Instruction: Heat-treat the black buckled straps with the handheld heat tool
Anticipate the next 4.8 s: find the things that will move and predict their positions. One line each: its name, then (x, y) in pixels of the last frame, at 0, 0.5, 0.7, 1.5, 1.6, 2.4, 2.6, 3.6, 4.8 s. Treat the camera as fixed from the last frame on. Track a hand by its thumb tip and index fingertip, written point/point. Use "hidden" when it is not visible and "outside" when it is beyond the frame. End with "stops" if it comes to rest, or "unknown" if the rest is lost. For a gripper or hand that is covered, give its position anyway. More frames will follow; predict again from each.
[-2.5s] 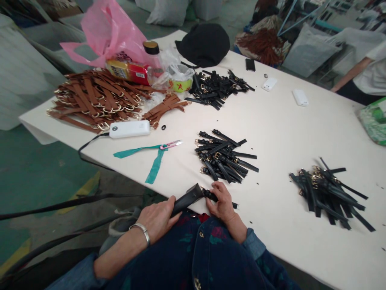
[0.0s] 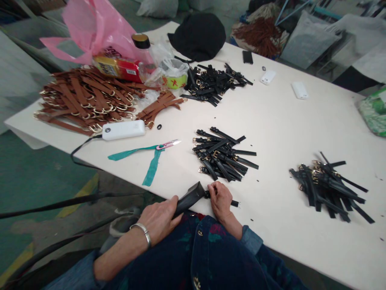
black handheld heat tool: (185, 201) (186, 200) (187, 198) (192, 192) (190, 194) (184, 196) (184, 203) (188, 199) (186, 197)
left hand: (182, 213)/(177, 207) (185, 210)/(178, 204) (187, 207)/(180, 202) (191, 203)/(183, 198) (188, 205)/(180, 200) (183, 209)/(175, 204) (180, 216)/(174, 211) (186, 210)/(179, 204) (185, 209)/(178, 204)
right hand: (211, 186)/(212, 190) (208, 200)/(210, 190) stops

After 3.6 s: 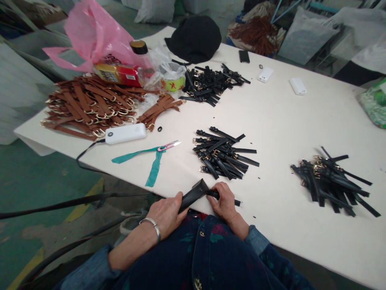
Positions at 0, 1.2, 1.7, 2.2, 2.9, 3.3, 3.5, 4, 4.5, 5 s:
black handheld heat tool: (189, 197) (188, 196) (191, 196) (186, 195) (189, 196) (189, 197) (186, 196) (186, 198) (179, 195) (190, 200)
left hand: (187, 208)/(180, 203) (186, 208)/(180, 203) (186, 207)/(182, 199) (182, 204)/(180, 195) (183, 205)/(182, 196) (183, 206)/(182, 198) (180, 207)/(178, 198) (180, 208)/(178, 200) (173, 206)/(168, 201) (184, 210)/(180, 203)

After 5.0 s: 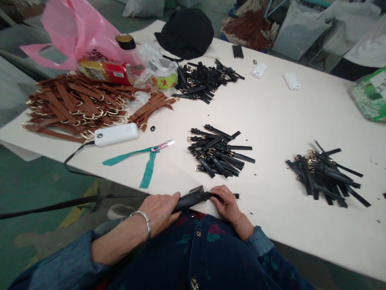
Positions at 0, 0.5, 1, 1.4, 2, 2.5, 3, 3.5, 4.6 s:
black handheld heat tool: (186, 201) (188, 202) (199, 198) (201, 198) (197, 200) (192, 201) (199, 197) (197, 199) (182, 203)
left hand: (180, 211)/(176, 204) (184, 212)/(180, 205) (196, 210)/(192, 202) (196, 208)/(192, 200) (195, 211)/(190, 203) (185, 212)/(182, 204) (195, 208)/(190, 200) (194, 208)/(189, 200) (177, 214)/(174, 207)
right hand: (214, 199)/(210, 193) (215, 201)/(213, 192) (218, 201)/(216, 188) (220, 200)/(218, 185) (220, 200)/(218, 186) (219, 200)/(218, 187) (219, 201)/(218, 187) (219, 200)/(218, 187) (212, 201)/(211, 194)

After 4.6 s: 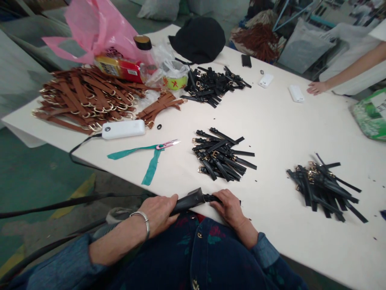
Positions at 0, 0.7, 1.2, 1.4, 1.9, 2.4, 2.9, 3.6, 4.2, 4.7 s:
black handheld heat tool: (184, 203) (184, 203) (182, 206) (180, 202) (176, 203) (173, 202) (182, 204) (179, 203) (175, 201) (171, 200)
black strap with gold buckle: (217, 199) (215, 202) (270, 192) (311, 186) hidden hidden hidden hidden hidden hidden
black strap with gold buckle: hidden hidden hidden hidden (212, 169) (215, 196) (217, 201) (216, 199) (216, 197) (211, 201)
left hand: (179, 213)/(175, 206) (179, 212)/(177, 204) (177, 218)/(173, 211) (174, 215)/(170, 209) (170, 217)/(167, 212) (168, 216)/(164, 211) (178, 216)/(173, 209) (176, 215)/(171, 211) (170, 214)/(165, 209) (166, 215)/(160, 211)
right hand: (213, 204)/(213, 196) (208, 205)/(209, 198) (266, 194)/(270, 187) (303, 181)/(317, 177) (207, 170)/(208, 163) (220, 199)/(214, 194) (210, 206)/(211, 193) (206, 200)/(205, 191) (208, 198)/(207, 191) (202, 203)/(199, 196)

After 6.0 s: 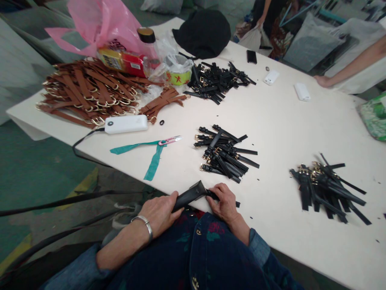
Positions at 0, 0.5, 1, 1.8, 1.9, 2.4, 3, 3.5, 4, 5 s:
black handheld heat tool: (185, 197) (185, 196) (189, 197) (187, 194) (184, 196) (185, 197) (198, 196) (191, 197) (185, 189) (198, 197)
left hand: (183, 208)/(177, 202) (182, 205)/(175, 200) (187, 206)/(181, 200) (183, 205)/(176, 199) (181, 206)/(175, 200) (183, 208)/(176, 201) (194, 206)/(188, 198) (188, 207)/(182, 199) (180, 201)/(170, 196) (196, 206)/(190, 198)
right hand: (210, 198)/(209, 190) (210, 198)/(209, 190) (212, 198)/(211, 190) (215, 201)/(214, 192) (215, 201)/(214, 192) (219, 201)/(217, 194) (219, 201)/(217, 193) (220, 201)/(219, 194) (222, 197)/(218, 198) (219, 200)/(218, 186)

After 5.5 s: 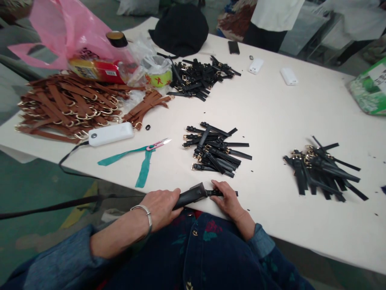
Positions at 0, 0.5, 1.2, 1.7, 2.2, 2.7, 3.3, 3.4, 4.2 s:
black handheld heat tool: (186, 197) (194, 194) (197, 196) (173, 196) (186, 200) (190, 201) (187, 198) (183, 200) (183, 195)
left hand: (182, 207)/(176, 200) (190, 204)/(185, 197) (193, 206)/(188, 198) (169, 208)/(164, 198) (188, 208)/(177, 202) (186, 212)/(184, 202) (187, 207)/(181, 202) (182, 210)/(175, 205) (182, 205)/(175, 201)

